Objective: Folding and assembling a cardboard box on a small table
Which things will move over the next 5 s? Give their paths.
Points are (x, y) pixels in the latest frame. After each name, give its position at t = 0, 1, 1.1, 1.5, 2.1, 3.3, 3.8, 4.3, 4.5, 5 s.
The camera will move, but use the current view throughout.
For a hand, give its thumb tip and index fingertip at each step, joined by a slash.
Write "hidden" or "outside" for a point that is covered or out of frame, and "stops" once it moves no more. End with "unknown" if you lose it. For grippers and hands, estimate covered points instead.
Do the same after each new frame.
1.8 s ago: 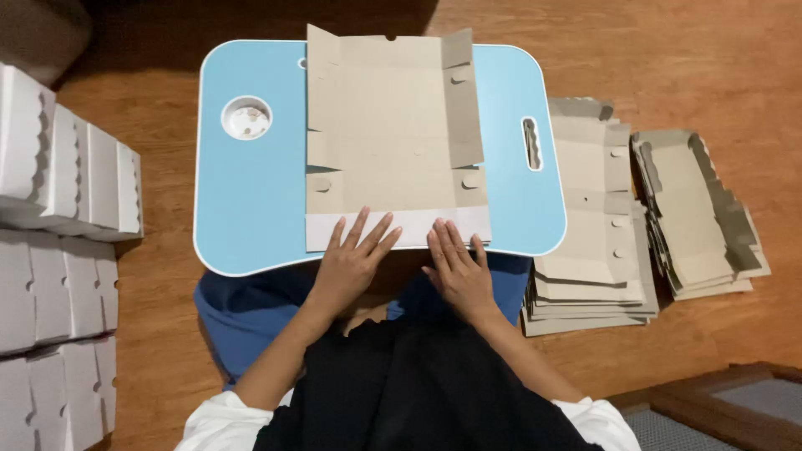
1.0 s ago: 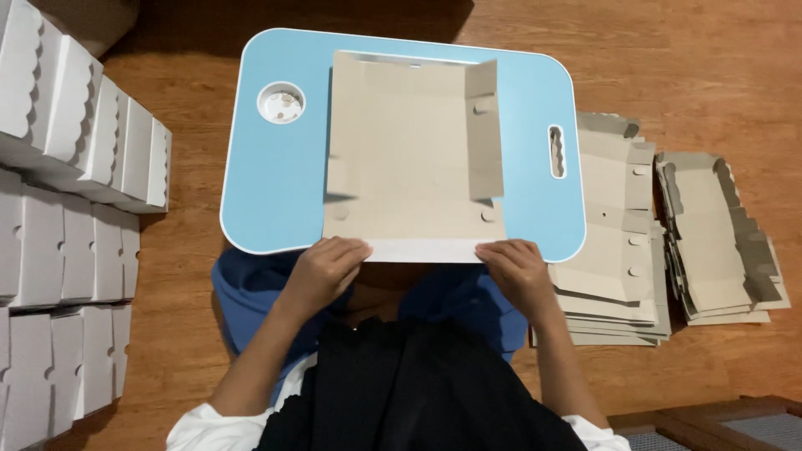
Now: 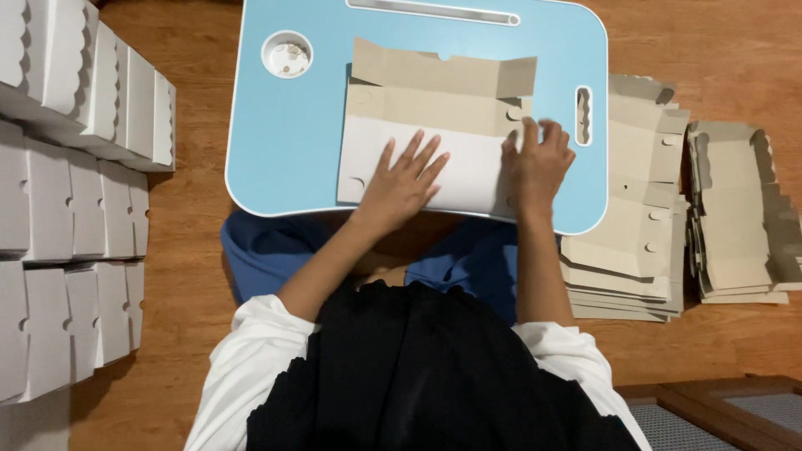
left hand: (439, 188)/(448, 157) (445, 197)/(447, 156) (445, 194)/(448, 154) (444, 164)/(436, 147) (399, 88)/(406, 82) (429, 117)/(439, 82) (392, 116)/(400, 81) (387, 126)/(395, 92) (365, 125)/(366, 91) (372, 153)/(345, 127)
right hand: (509, 142)/(527, 119) (430, 69)/(453, 27) (426, 61)/(446, 31) (454, 77)/(450, 77) (457, 104)/(451, 93) (467, 114)/(482, 82) (481, 115)/(495, 85) (491, 128)/(508, 96) (520, 131)/(539, 105) (515, 160)/(541, 137)

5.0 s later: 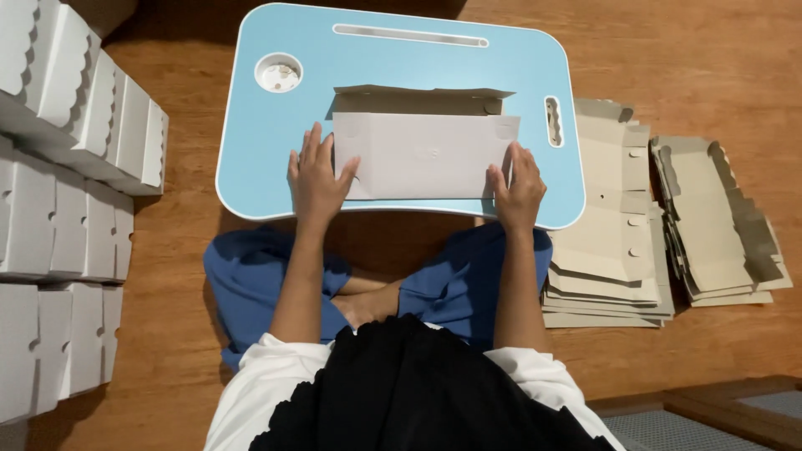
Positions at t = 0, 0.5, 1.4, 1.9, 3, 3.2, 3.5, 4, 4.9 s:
white and tan cardboard box blank: (424, 148) (432, 139) (430, 164) (435, 180) (431, 122) (429, 119) (428, 114) (429, 110) (416, 108)
left hand: (357, 159)/(330, 138) (342, 179)/(328, 136) (351, 206)/(337, 175) (355, 195)/(309, 142) (353, 192)/(354, 198) (353, 190)/(354, 195) (374, 203)/(381, 166) (420, 228)/(421, 192) (428, 230)/(446, 202)
right hand: (493, 165)/(514, 142) (505, 177)/(558, 147) (563, 223)/(541, 185) (527, 209)/(585, 174) (515, 218)/(508, 209) (507, 229)/(527, 189) (464, 224)/(479, 187) (437, 219)/(444, 194) (455, 157)/(457, 138)

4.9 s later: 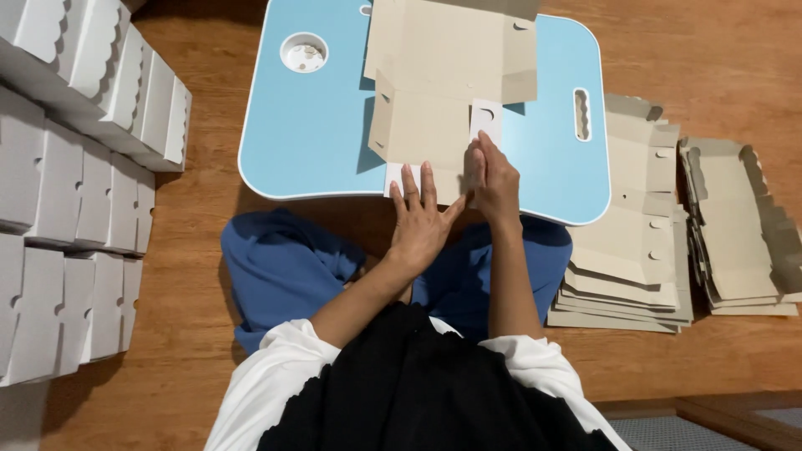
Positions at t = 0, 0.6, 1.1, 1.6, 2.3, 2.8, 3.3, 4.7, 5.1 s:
white and tan cardboard box blank: (441, 98) (445, 97) (450, 99) (454, 107) (449, 104) (452, 105) (449, 112) (448, 126) (446, 127)
left hand: (446, 223)/(466, 195) (369, 138)/(337, 126) (472, 188)/(465, 140) (480, 200)/(483, 156) (373, 93)/(344, 81) (462, 139)/(444, 105) (454, 150)/(440, 108) (428, 52)/(434, 40) (444, 60)/(431, 34)
right hand: (478, 150)/(481, 130) (476, 151)/(473, 133) (473, 157)/(471, 134) (526, 103)/(544, 75) (460, 113)/(465, 93) (458, 119)/(460, 98) (530, 67)/(542, 44) (457, 89)/(474, 66) (474, 64)/(476, 62)

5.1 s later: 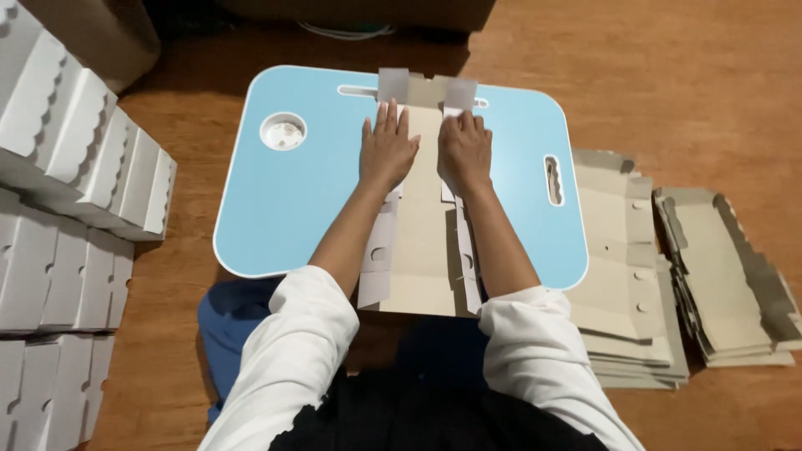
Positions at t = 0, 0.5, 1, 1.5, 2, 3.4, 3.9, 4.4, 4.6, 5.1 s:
white and tan cardboard box blank: (424, 195) (423, 199) (421, 208) (423, 206) (422, 205) (424, 178) (423, 182) (414, 186) (420, 189) (419, 180)
left hand: (418, 136)/(405, 112) (419, 124)/(407, 119) (392, 125)/(394, 102) (414, 130)/(406, 102) (417, 134)/(410, 107) (408, 269)/(403, 233) (367, 246)/(361, 213) (375, 257)/(386, 252) (373, 254)/(377, 244) (360, 241)/(362, 228)
right hand: (446, 138)/(449, 137) (441, 130)/(448, 112) (455, 134)/(449, 131) (460, 129)/(461, 117) (435, 137)/(454, 111) (411, 289)/(436, 233) (478, 263)/(501, 233) (449, 269)/(440, 263) (446, 275)/(440, 267) (455, 270)/(453, 256)

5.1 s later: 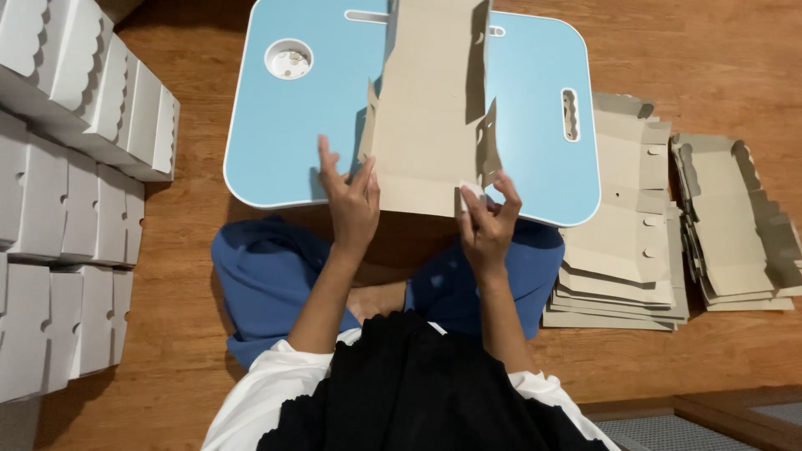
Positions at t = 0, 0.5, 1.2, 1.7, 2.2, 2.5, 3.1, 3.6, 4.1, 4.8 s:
left hand: (369, 173)/(371, 160) (388, 148)/(381, 156) (380, 156)/(365, 156) (362, 158)/(355, 142) (358, 162)/(357, 146) (461, 197)/(459, 175) (475, 214)/(462, 203) (461, 213)/(450, 215) (462, 211)/(449, 213) (462, 201)/(458, 205)
right hand: (466, 203)/(464, 188) (490, 169)/(486, 182) (505, 169)/(505, 192) (501, 166)/(506, 173) (501, 185)/(501, 204) (492, 181)/(495, 201) (472, 188)/(470, 194) (469, 209)/(466, 207) (462, 209)/(470, 216) (460, 203)/(463, 210)

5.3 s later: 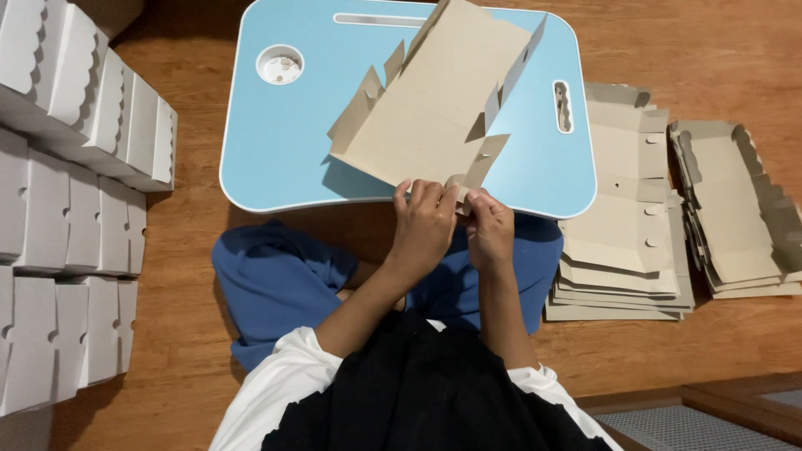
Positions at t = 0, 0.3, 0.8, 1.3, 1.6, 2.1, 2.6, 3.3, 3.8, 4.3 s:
white and tan cardboard box blank: (436, 106) (442, 105) (446, 106) (445, 107) (445, 104) (449, 105) (448, 102) (435, 94) (439, 94) (451, 100)
left hand: (449, 211)/(455, 191) (452, 207)/(455, 187) (458, 210)/(458, 192) (452, 206)/(451, 184) (450, 200)/(447, 181) (456, 203)/(455, 192) (460, 216)/(467, 185) (401, 170)/(404, 146) (412, 152)/(410, 154) (448, 189)/(443, 175)
right hand: (469, 191)/(462, 201) (473, 194)/(466, 207) (474, 194)/(467, 204) (462, 196)/(459, 212) (457, 197)/(454, 213) (463, 193)/(461, 197) (473, 192)/(467, 197) (524, 175)/(524, 166) (427, 193)/(426, 191) (462, 188)/(462, 185)

